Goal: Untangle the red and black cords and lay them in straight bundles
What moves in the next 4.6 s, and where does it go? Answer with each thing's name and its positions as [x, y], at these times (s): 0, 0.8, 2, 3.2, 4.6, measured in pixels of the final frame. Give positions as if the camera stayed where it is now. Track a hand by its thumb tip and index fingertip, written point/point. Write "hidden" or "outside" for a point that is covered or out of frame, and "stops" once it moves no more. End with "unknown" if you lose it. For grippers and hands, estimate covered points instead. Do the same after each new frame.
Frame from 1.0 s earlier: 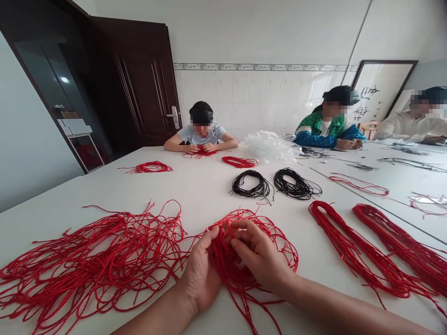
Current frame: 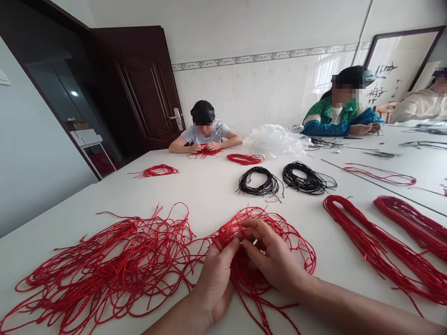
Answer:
left hand: [243, 239]/[246, 233] [236, 234]/[242, 234] [239, 233]/[245, 230] [238, 235]/[247, 226] [234, 232]/[249, 222]
right hand: [246, 243]/[241, 228] [258, 233]/[251, 217] [253, 226]/[250, 222] [243, 243]/[244, 227] [243, 258]/[239, 222]

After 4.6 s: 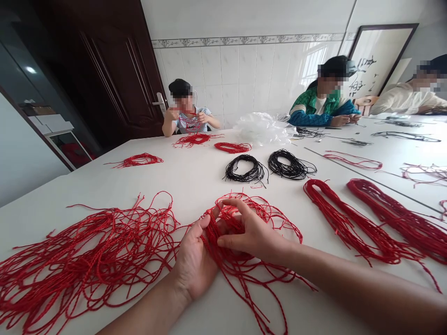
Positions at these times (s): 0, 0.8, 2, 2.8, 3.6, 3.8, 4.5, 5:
bundle of red cords: [234, 244] [236, 244] [238, 237] [241, 233] [238, 229] [239, 243] [239, 242] [232, 243]
left hand: [215, 217]/[230, 207] [221, 219]/[231, 209] [206, 214]/[230, 210] [237, 238]/[240, 242] [229, 227]/[234, 223] [220, 220]/[232, 220] [232, 224]/[240, 217] [222, 219]/[231, 216]
right hand: [223, 241]/[221, 208] [227, 223]/[227, 202] [225, 232]/[222, 214] [213, 251]/[214, 220] [235, 246]/[211, 203] [236, 237]/[215, 199] [238, 203]/[226, 192] [225, 230]/[221, 212]

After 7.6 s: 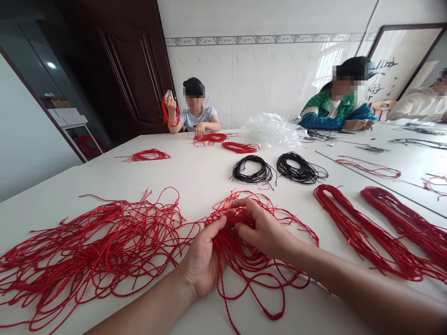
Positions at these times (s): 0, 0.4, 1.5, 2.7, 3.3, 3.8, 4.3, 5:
bundle of red cords: [241, 244] [241, 242] [246, 230] hidden hidden [378, 256] [327, 233] [319, 234]
left hand: [229, 218]/[238, 213] [225, 218]/[236, 212] [219, 213]/[235, 209] unknown

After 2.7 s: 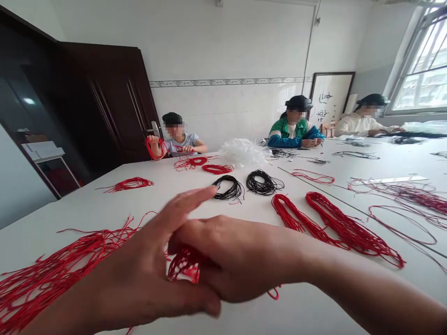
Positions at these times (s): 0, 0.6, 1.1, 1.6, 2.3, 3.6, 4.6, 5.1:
bundle of red cords: [186, 263] [244, 272] [266, 234] [263, 232] [267, 236] [263, 235] stops
loose knotted red cords: hidden hidden hidden hidden hidden hidden [90, 253] [70, 239]
left hand: [178, 295]/[181, 195] [226, 286]/[239, 298] [263, 243]/[265, 253] [255, 233]/[243, 210] [256, 211]/[249, 206] unknown
right hand: [208, 273]/[186, 262] [260, 283]/[236, 251] [250, 187]/[247, 194] [244, 198]/[243, 198] [257, 206]/[262, 202] [54, 273]/[54, 268] [91, 247]/[91, 248] [60, 231]/[69, 229]

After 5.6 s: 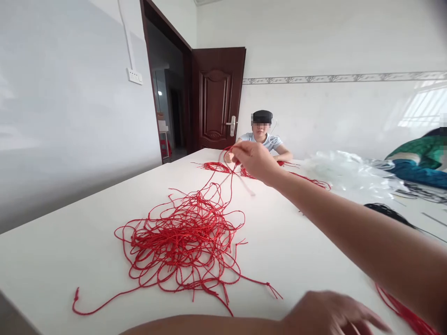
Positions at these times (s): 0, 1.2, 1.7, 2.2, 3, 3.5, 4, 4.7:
loose knotted red cords: [230, 169] [327, 239] [328, 236] [341, 235] [345, 231] [318, 231] [363, 256] [346, 271]
left hand: [368, 326]/[369, 303] [285, 239]/[279, 211] [215, 186]/[217, 187] [242, 194]/[237, 183] [282, 239]/[271, 231] [205, 179]/[208, 180] unknown
right hand: [231, 157]/[230, 164] [331, 223]/[326, 230] [357, 226]/[353, 230] [378, 215]/[372, 219] [394, 207]/[392, 213] [444, 197]/[446, 200] [424, 193]/[422, 198] [364, 264]/[347, 249]

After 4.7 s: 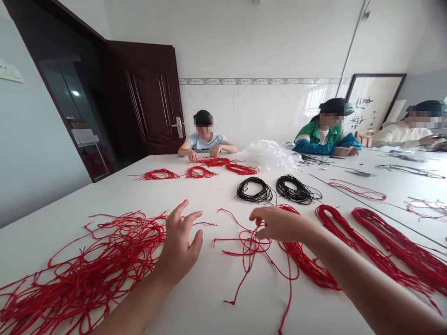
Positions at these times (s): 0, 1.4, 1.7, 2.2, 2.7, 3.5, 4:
loose knotted red cords: [251, 248] [250, 280] [239, 284] [217, 242] [229, 257] [226, 290] [209, 275]
left hand: [200, 234]/[203, 217] [247, 277]/[237, 232] [239, 262]/[237, 263] [191, 218]/[204, 225] [218, 238]/[223, 246] [225, 258]/[223, 275] [179, 229]/[182, 247]
right hand: [261, 236]/[252, 228] [239, 245]/[223, 244] [237, 250]/[228, 243] [244, 236]/[239, 222] [232, 244]/[229, 232] [229, 267]/[238, 263] [225, 298]/[237, 290]

